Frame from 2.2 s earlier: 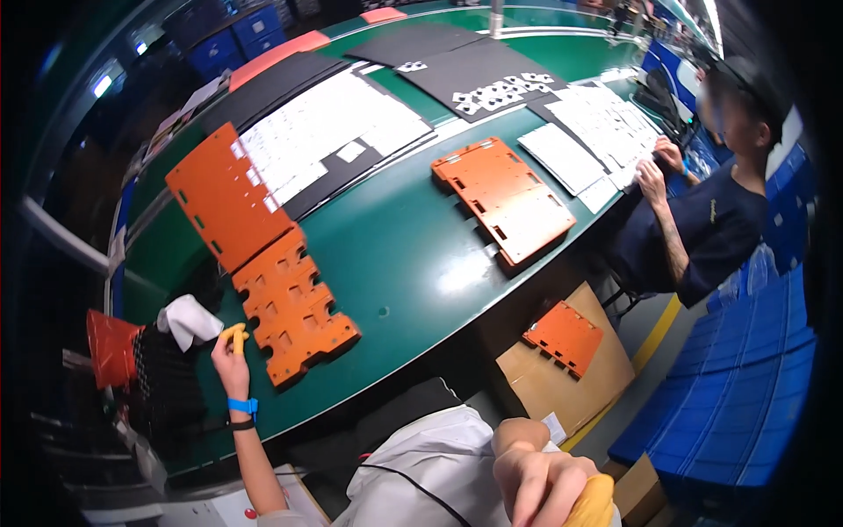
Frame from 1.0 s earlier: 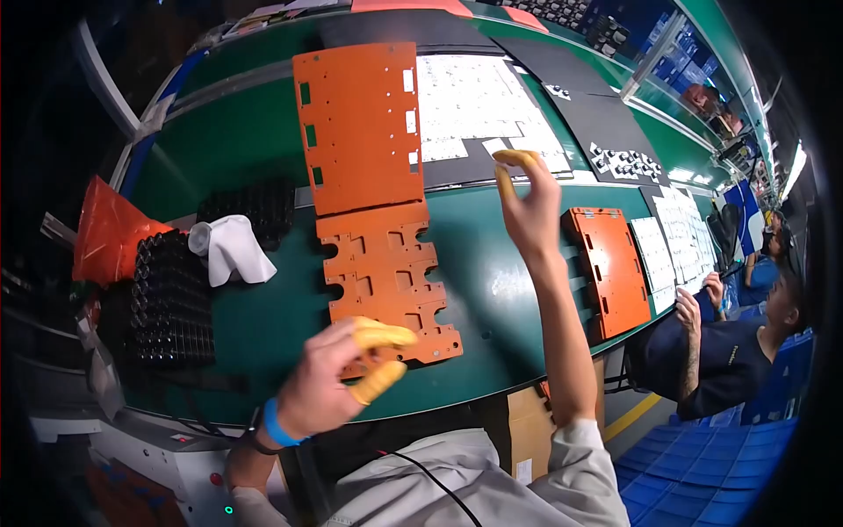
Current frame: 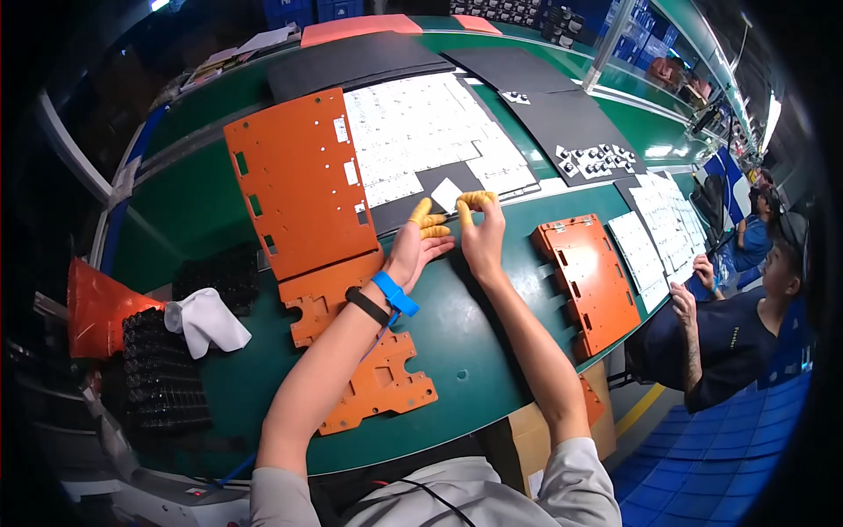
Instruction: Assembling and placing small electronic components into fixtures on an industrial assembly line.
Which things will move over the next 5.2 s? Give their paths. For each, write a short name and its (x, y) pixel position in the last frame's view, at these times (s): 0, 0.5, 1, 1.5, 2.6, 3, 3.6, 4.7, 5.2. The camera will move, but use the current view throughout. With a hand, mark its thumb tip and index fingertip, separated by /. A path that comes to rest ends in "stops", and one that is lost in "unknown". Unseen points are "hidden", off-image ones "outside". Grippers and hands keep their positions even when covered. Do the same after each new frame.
stack of small white circuit boards: (447, 195) (423, 239) (421, 243) (419, 237) hidden hidden (402, 252) stops
left hand: (424, 200)/(443, 213) (417, 215)/(442, 222) (412, 213)/(440, 224) (421, 215)/(446, 225) (397, 206)/(421, 198) (377, 220)/(413, 229) outside outside outside
right hand: (462, 203)/(464, 198) (478, 202)/(470, 197) (364, 399)/(355, 380) (366, 437)/(332, 369) (366, 218)/(366, 196) (386, 250)/(388, 240) (416, 238)/(418, 238) stops

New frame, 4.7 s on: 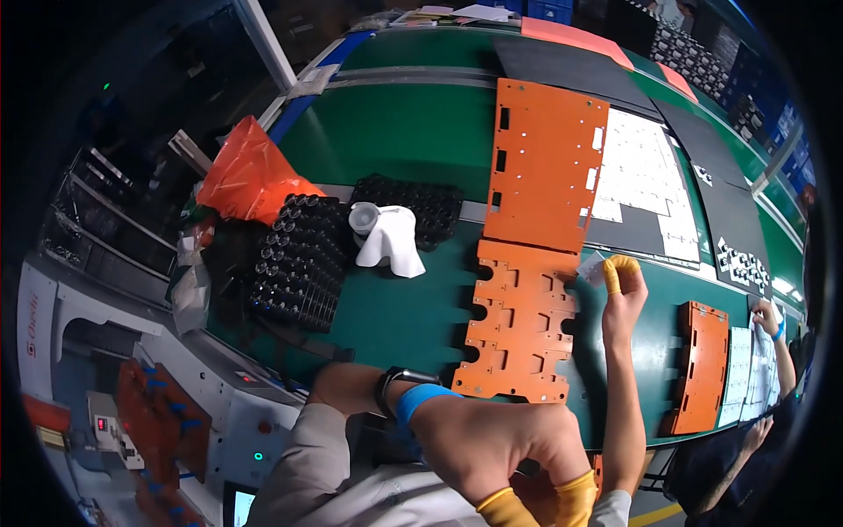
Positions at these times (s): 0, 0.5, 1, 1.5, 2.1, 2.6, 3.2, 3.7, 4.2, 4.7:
stack of small white circuit boards: (591, 269) (590, 269) (588, 271) (586, 270) (588, 260) (588, 260) (601, 261) (611, 261) (610, 272) (606, 272)
left hand: outside outside outside (596, 422)/(607, 409) (590, 268)/(609, 278) (601, 277)/(602, 286) (599, 232)/(609, 254) (611, 240)/(626, 252) (613, 247)/(625, 265) (607, 245)/(621, 261)
right hand: (607, 264)/(609, 262) (605, 264)/(607, 262) (604, 265)/(605, 265) (601, 264)/(602, 264) (592, 267)/(595, 267) (592, 266)/(595, 266) (611, 257)/(608, 252) (663, 242)/(669, 238) stops

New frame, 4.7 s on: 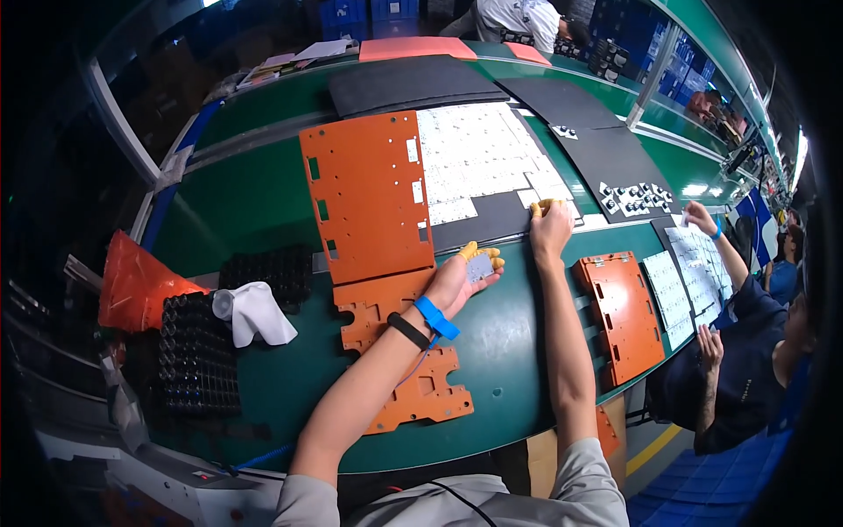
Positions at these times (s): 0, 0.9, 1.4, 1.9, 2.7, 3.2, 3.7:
left hand: (471, 242)/(492, 252) (465, 247)/(490, 252) (455, 237)/(486, 247) (460, 248)/(487, 250) (478, 260)/(498, 258) (450, 242)/(479, 244) (472, 250)/(484, 239)
right hand: (537, 207)/(541, 208) (550, 210)/(555, 210) (513, 202)/(516, 199) (558, 197)/(564, 194) (547, 209)/(554, 209) (485, 205)/(486, 202) (555, 207)/(560, 203)

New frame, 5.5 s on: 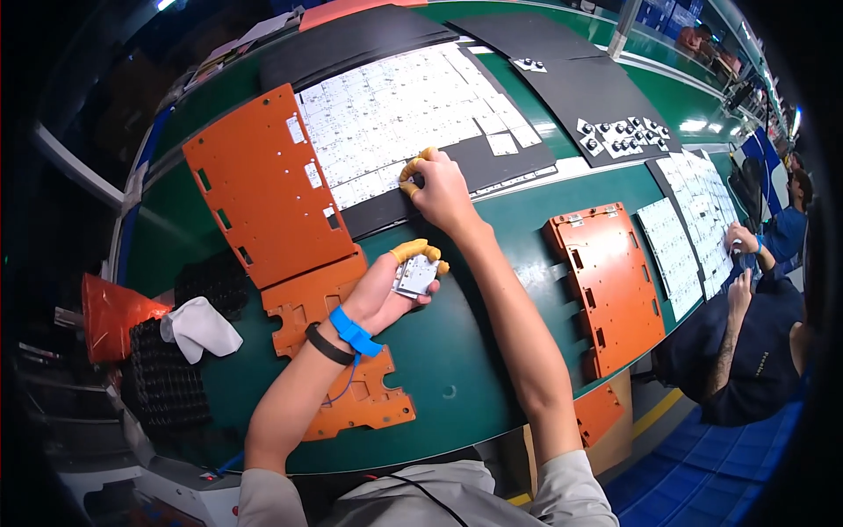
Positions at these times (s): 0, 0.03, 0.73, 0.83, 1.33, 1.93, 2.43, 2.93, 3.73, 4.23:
stack of small white circuit boards: (415, 275) (415, 274) (410, 269) (414, 270) (411, 261) (373, 312) (277, 330) (272, 320) hidden hidden
small white circuit board: hidden hidden hidden hidden hidden hidden (277, 295) (266, 295) (287, 288) (298, 289)
left hand: (416, 240)/(436, 252) (414, 239)/(435, 251) (409, 236)/(435, 244) (412, 236)/(437, 245) (402, 224)/(436, 238) (384, 264)/(400, 285) (250, 283)/(292, 292) (252, 284)/(274, 289) (270, 303)/(298, 272) (281, 311)/(292, 285)
right hand: (405, 185)/(408, 179) (406, 184)/(407, 179) (472, 148)/(480, 132) (495, 150)/(507, 138) (486, 161)/(493, 154) (490, 143)/(492, 141) (299, 288)/(292, 273) (270, 284)/(262, 274) (155, 321)/(151, 305) (153, 318)/(153, 309)

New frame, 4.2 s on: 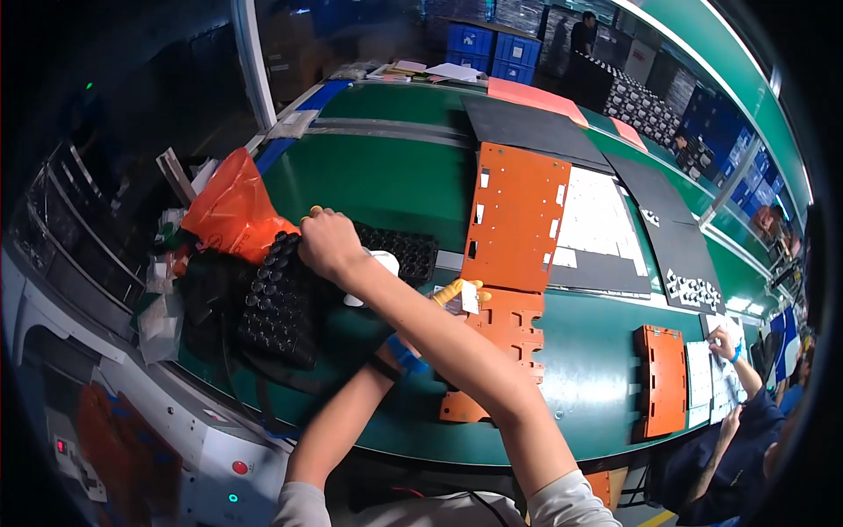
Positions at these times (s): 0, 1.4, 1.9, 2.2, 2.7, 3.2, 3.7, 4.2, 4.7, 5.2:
stack of small white circuit boards: hidden (462, 291) (479, 265) (493, 246) (468, 213) (470, 221) (459, 215) (476, 233) (480, 233) (491, 235)
small white circuit board: (470, 298) hidden hidden (520, 247) (510, 213) (506, 218) (497, 217) (544, 217) (527, 322) (527, 321)
small black round lens component: hidden (520, 205) (554, 189) (561, 204) (522, 219) (512, 227) (503, 221) (554, 220) hidden hidden
left hand: (449, 307)/(461, 293) (471, 263)/(476, 259) (493, 263)/(500, 251) (510, 231)/(509, 216) (501, 212)/(495, 180) (509, 224)/(499, 184) (483, 201)/(489, 196) (489, 206)/(505, 204) (491, 207)/(515, 212) (481, 202)/(498, 191)
right hand: (300, 244)/(304, 237) (520, 220)/(526, 201) (548, 205)/(563, 179) (564, 219)/(571, 198) (527, 231)/(530, 216) (517, 232)/(519, 225) (506, 222)/(510, 215) (551, 230)/(562, 218) (542, 322)/(541, 330) (525, 312)/(549, 306)

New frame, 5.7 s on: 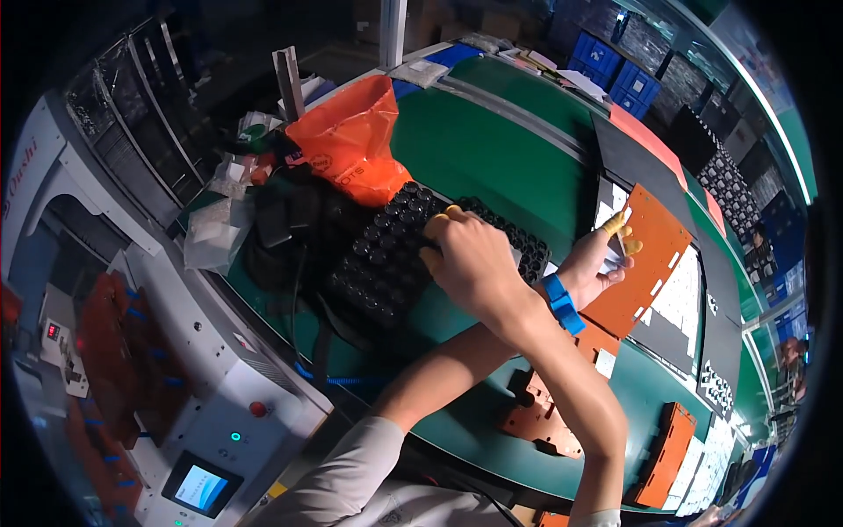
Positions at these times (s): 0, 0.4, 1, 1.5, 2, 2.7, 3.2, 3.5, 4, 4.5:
stack of small white circuit boards: (613, 254) (615, 262) (609, 224) (615, 219) (627, 229) (620, 242) (633, 277) (631, 306) (631, 267) (625, 251)
small white circuit board: hidden hidden (627, 195) (632, 227) (637, 228) (635, 240) (636, 271) (628, 345) (586, 397) (591, 391)
small black round lens component: hidden hidden (573, 275) (652, 265) (659, 256) (654, 251) hidden hidden hidden hidden
left hand: (621, 218)/(631, 230) (630, 210)/(633, 230) (627, 208)/(638, 192) (651, 246)/(650, 196) (657, 269)/(660, 193) (642, 278)/(664, 217) (645, 292)/(667, 252) (634, 324)/(652, 293) (645, 292)/(651, 263) (638, 276)/(640, 241)
right hand: (427, 251)/(441, 243) (380, 259)/(398, 259) (561, 286)/(594, 260) (650, 278)/(657, 259) (665, 267)/(656, 252) (659, 263)/(653, 250) (651, 280)/(647, 276) (640, 343)/(638, 348) (597, 394)/(588, 409) (580, 399)/(602, 408)

